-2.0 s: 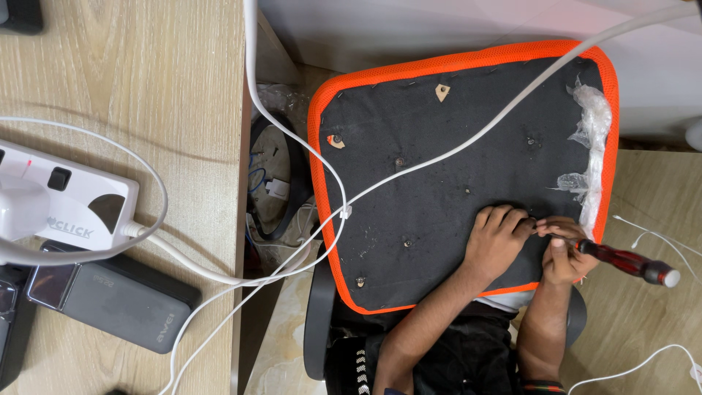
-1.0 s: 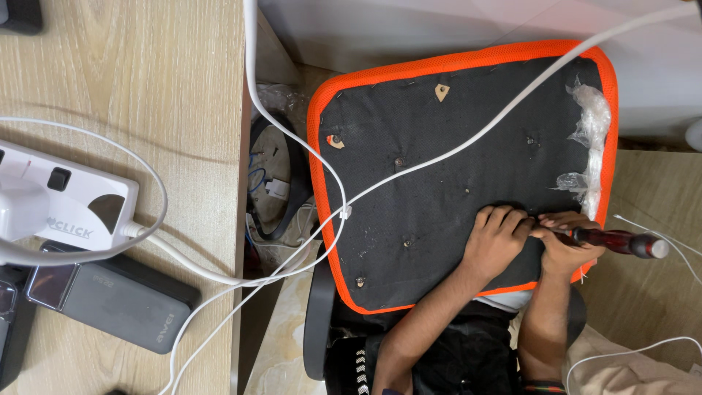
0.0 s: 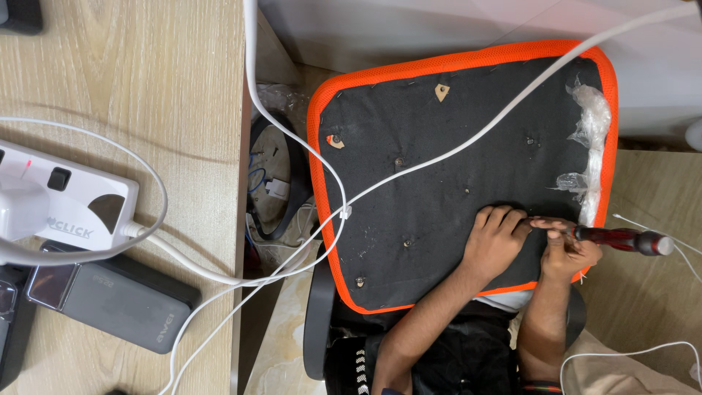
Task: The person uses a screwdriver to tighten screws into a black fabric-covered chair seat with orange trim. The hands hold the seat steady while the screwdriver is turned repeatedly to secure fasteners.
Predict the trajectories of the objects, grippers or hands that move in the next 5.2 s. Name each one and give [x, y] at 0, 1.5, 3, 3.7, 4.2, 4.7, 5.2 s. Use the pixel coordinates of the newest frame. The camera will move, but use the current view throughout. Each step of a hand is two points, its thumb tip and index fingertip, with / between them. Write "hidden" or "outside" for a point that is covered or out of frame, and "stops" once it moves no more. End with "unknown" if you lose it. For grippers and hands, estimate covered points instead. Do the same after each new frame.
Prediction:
red and black screwdriver: [603, 236] [606, 239] [594, 250] [604, 244] [596, 247] [602, 240] [601, 249]
right hand: [551, 229]/[554, 224] [550, 224]/[564, 228] [534, 234]/[557, 227] [539, 229]/[566, 225] [548, 226]/[580, 228] [603, 249]/[626, 223] [580, 253]/[629, 230]

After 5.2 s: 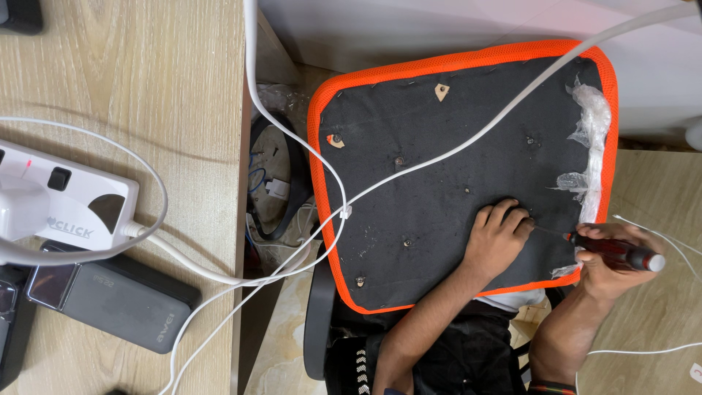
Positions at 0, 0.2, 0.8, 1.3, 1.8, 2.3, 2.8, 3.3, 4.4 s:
red and black screwdriver: [601, 247] [595, 252] [603, 252] [602, 261] [600, 255] [590, 262] [594, 261] [598, 252] [592, 251]
left hand: [529, 228]/[526, 224] [526, 228]/[525, 223] [543, 237]/[544, 215] [534, 236]/[543, 222] [534, 233]/[542, 219] [534, 235]/[540, 225] [534, 235]/[540, 222] [532, 232]/[536, 220] [530, 232]/[535, 219]
right hand: [580, 251]/[629, 227] [590, 260]/[594, 241] [587, 256]/[609, 241] [594, 274]/[597, 246] [589, 260]/[583, 248] [564, 261]/[575, 250] [625, 314]/[605, 297] [633, 257]/[614, 262] [615, 273]/[611, 275]

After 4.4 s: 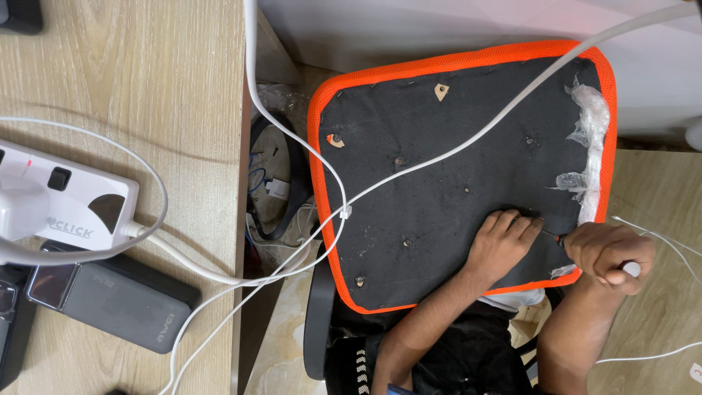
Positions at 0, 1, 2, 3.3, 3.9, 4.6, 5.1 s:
right hand: [616, 273]/[611, 275] [666, 279]/[623, 260] [622, 264]/[619, 268] [616, 298]/[596, 282] [613, 249]/[610, 264] [596, 273]/[585, 264] [595, 249]/[589, 256]

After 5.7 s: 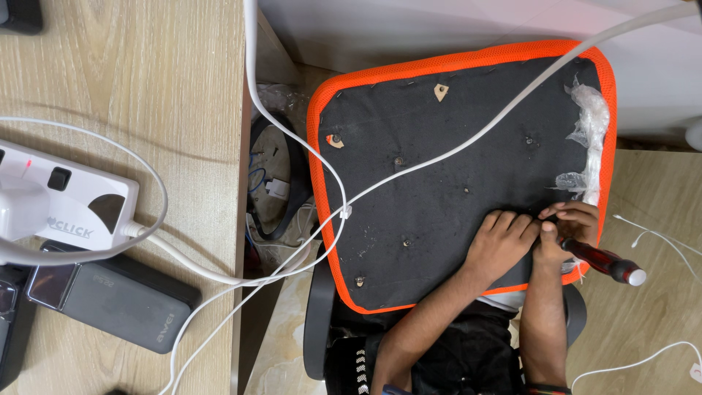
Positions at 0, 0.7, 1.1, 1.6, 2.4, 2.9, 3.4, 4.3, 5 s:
right hand: [545, 221]/[565, 213] [621, 280]/[626, 247] [597, 251]/[600, 257] [588, 268]/[598, 269] [623, 285]/[605, 260] [568, 259]/[575, 236] [581, 242]/[561, 213] [535, 230]/[554, 229] [532, 227]/[552, 228]

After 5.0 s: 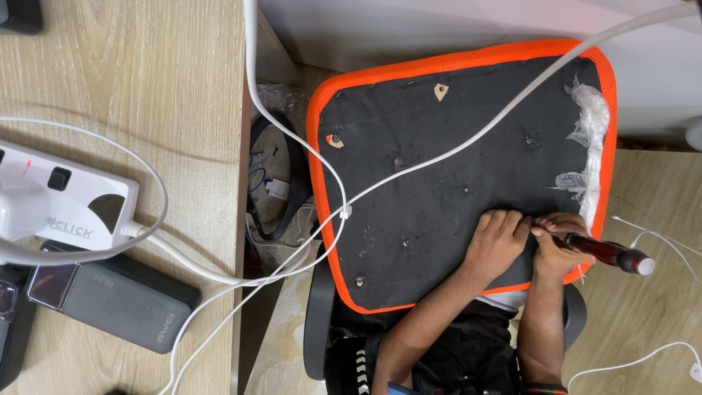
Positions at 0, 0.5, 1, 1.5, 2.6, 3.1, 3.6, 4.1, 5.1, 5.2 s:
red and black screwdriver: [596, 248] [598, 234] [602, 236] [607, 236] [589, 246] [597, 249] [606, 239] [611, 234] [605, 249] [602, 251]
right hand: [532, 227]/[552, 227] [536, 231]/[554, 225] [546, 231]/[554, 225] [552, 226]/[556, 225] [542, 226]/[549, 227] [536, 228]/[553, 227] [540, 228]/[555, 225] [553, 227]/[558, 226] [540, 229]/[553, 227] [541, 230]/[553, 228]

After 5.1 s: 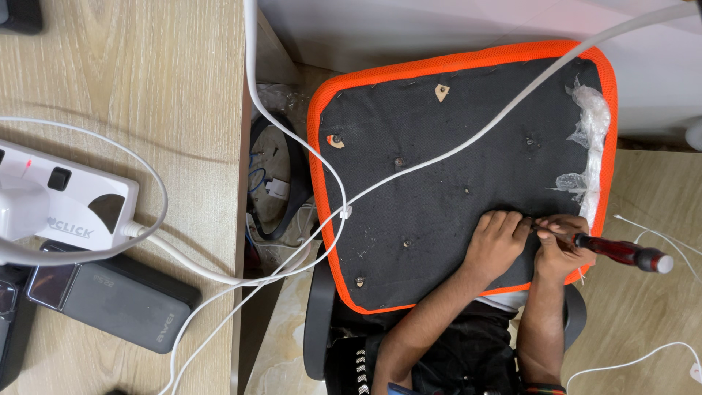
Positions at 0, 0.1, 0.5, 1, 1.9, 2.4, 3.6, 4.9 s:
red and black screwdriver: [605, 249] [602, 251] [610, 238] [610, 239] [609, 258] [619, 244] [594, 232] [614, 240]
right hand: [540, 229]/[553, 227] [542, 230]/[554, 228] [542, 229]/[558, 225] [549, 230]/[559, 227] [545, 229]/[561, 225] [556, 229]/[566, 218] [548, 225]/[556, 221] [547, 224]/[553, 215]

